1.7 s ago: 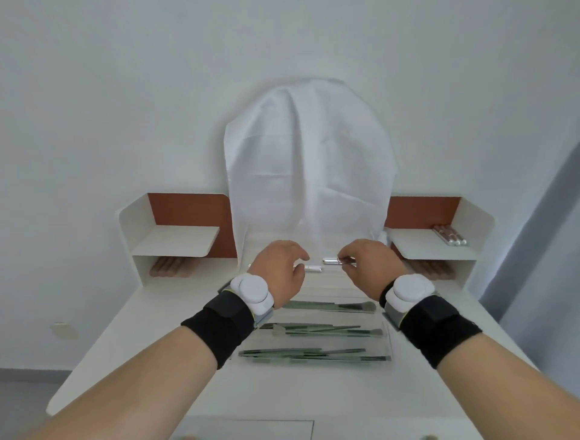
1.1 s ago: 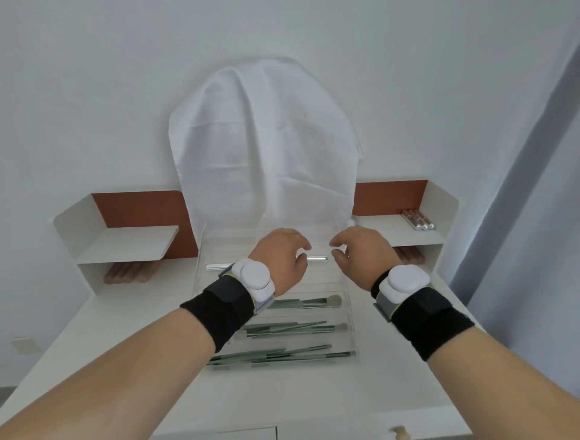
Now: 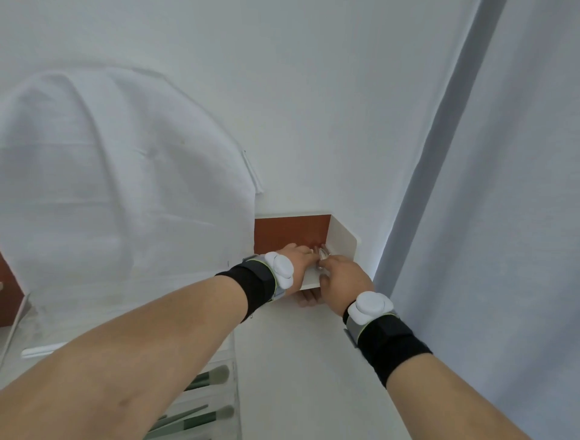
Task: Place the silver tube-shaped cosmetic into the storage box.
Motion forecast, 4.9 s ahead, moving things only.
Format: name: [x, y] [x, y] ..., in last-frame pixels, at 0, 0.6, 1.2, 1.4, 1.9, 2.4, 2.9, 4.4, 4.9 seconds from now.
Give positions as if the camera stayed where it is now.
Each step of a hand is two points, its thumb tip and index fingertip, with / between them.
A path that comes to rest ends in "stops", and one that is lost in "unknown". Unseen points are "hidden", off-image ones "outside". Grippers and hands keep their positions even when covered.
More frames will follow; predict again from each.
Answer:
silver cosmetic tube: [314, 250] [276, 265] [47, 351] [39, 372] [55, 380] hidden hidden hidden hidden
silver cosmetic tube: [322, 259] [300, 261] [140, 342] [131, 354] [143, 352] stops
silver cosmetic tube: [325, 257] [325, 257] [325, 257] [325, 257] [325, 257] [325, 257] [325, 257] [192, 310] [156, 370]
left hand: [298, 275]/[317, 257] [273, 266]/[278, 263] [57, 353]/[73, 337] [46, 372]/[69, 352] [57, 369]/[84, 350] [141, 327]/[161, 306] [289, 274]/[296, 255] [174, 300]/[194, 287] [140, 352]/[164, 331]
right hand: [327, 274]/[319, 265] [311, 266]/[312, 266] [152, 349]/[145, 343] [140, 362]/[133, 355] [146, 362]/[141, 354] [205, 319]/[204, 313] [307, 279]/[312, 264] [220, 299]/[213, 297] [193, 342]/[186, 337]

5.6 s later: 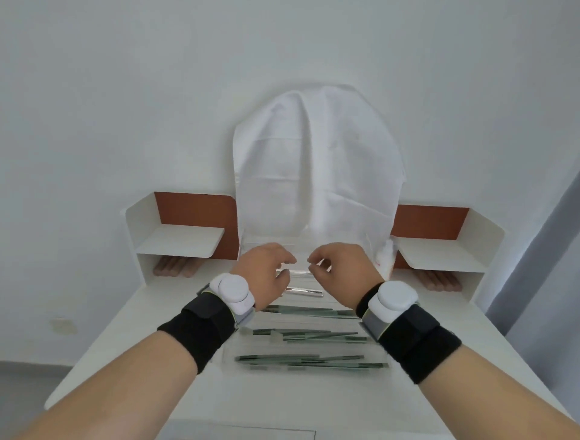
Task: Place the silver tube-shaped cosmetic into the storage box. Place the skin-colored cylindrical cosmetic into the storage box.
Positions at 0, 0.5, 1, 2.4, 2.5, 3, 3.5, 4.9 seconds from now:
skin-colored cylindrical cosmetic: [179, 267] [179, 267] hidden [225, 238] [239, 230] [251, 237] stops
skin-colored cylindrical cosmetic: [191, 267] [191, 267] hidden [268, 232] [272, 233] [269, 234] [267, 237] [265, 243]
left hand: [287, 268]/[295, 260] [168, 296]/[175, 276] [167, 289]/[177, 264] [219, 223]/[219, 208] [234, 215]/[236, 201] [251, 227]/[255, 209] [254, 234]/[253, 209] [158, 291]/[166, 267]
right hand: [313, 263]/[308, 261] [183, 287]/[184, 276] [190, 283]/[186, 259] [269, 223]/[271, 212] [275, 223]/[276, 213] [270, 227]/[268, 217] [264, 232]/[268, 226] [174, 286]/[177, 284]

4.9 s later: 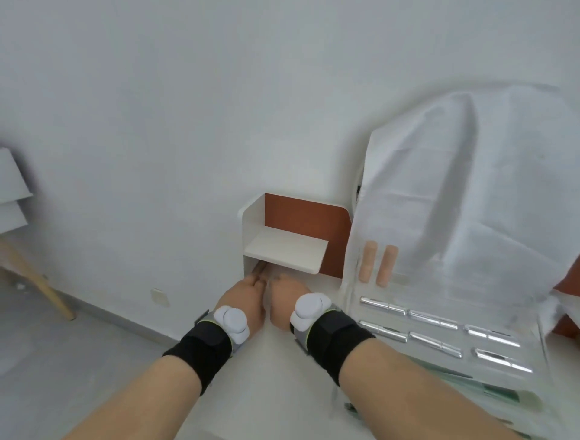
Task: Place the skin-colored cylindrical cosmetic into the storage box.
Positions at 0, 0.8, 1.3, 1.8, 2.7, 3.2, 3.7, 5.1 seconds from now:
skin-colored cylindrical cosmetic: [257, 269] [259, 272] [292, 269] [340, 264] [411, 267] [403, 270] [405, 270] hidden
skin-colored cylindrical cosmetic: [266, 272] [270, 274] [271, 295] [360, 273] [431, 274] [424, 275] [432, 276] hidden
left hand: [258, 299]/[266, 273] [257, 295]/[262, 287] [258, 306]/[264, 295] [341, 254]/[342, 242] [425, 250]/[427, 241] [415, 254]/[415, 244] [419, 256]/[418, 247] [521, 282]/[521, 257]
right hand: [276, 298]/[277, 295] [278, 291]/[276, 286] [285, 313]/[283, 305] [369, 260]/[363, 253] [440, 265]/[437, 257] [432, 261]/[427, 254] [439, 263]/[433, 257] [520, 300]/[526, 280]

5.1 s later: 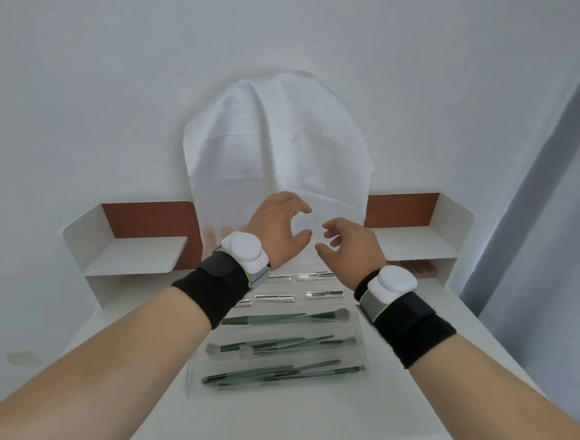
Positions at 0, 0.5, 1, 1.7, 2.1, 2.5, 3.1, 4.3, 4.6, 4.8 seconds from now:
skin-colored cylindrical cosmetic: [405, 271] [405, 271] [397, 271] [365, 252] [341, 237] [314, 221] [283, 242] stops
skin-colored cylindrical cosmetic: [415, 270] [415, 270] [415, 270] [408, 281] [409, 272] [339, 218] [298, 238] [295, 245] stops
left hand: [311, 229]/[311, 210] [419, 298]/[415, 276] [409, 285]/[409, 264] [400, 301]/[402, 277] [399, 258]/[391, 258] [309, 200]/[315, 194] [281, 215]/[282, 221] [305, 221]/[305, 202] [399, 283]/[402, 273] [415, 305]/[415, 289]
right hand: [318, 243]/[323, 226] [426, 306]/[424, 281] [420, 295]/[410, 272] [431, 300]/[406, 272] [423, 261]/[415, 259] [353, 206]/[346, 198] [299, 221]/[295, 219] [316, 233]/[316, 216] [412, 265]/[411, 261] [433, 290]/[426, 271]

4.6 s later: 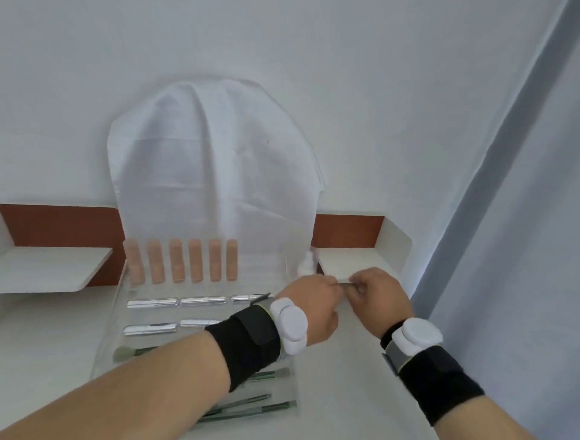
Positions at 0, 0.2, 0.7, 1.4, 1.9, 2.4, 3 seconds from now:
skin-colored cylindrical cosmetic: [364, 290] [364, 290] [366, 292] [357, 306] [331, 303] [255, 246] [252, 261]
skin-colored cylindrical cosmetic: [373, 289] [373, 289] [379, 292] [375, 301] [353, 306] [273, 248] [269, 258]
left hand: [336, 309]/[341, 297] [353, 330]/[356, 313] [371, 311]/[368, 284] [350, 330]/[356, 309] [326, 282]/[321, 288] [261, 228]/[257, 230] [251, 240]/[251, 241]
right hand: [352, 288]/[352, 284] [372, 314]/[368, 294] [370, 309]/[373, 285] [373, 313]/[376, 303] [358, 288]/[354, 283] [279, 232]/[278, 230] [270, 242]/[269, 241]

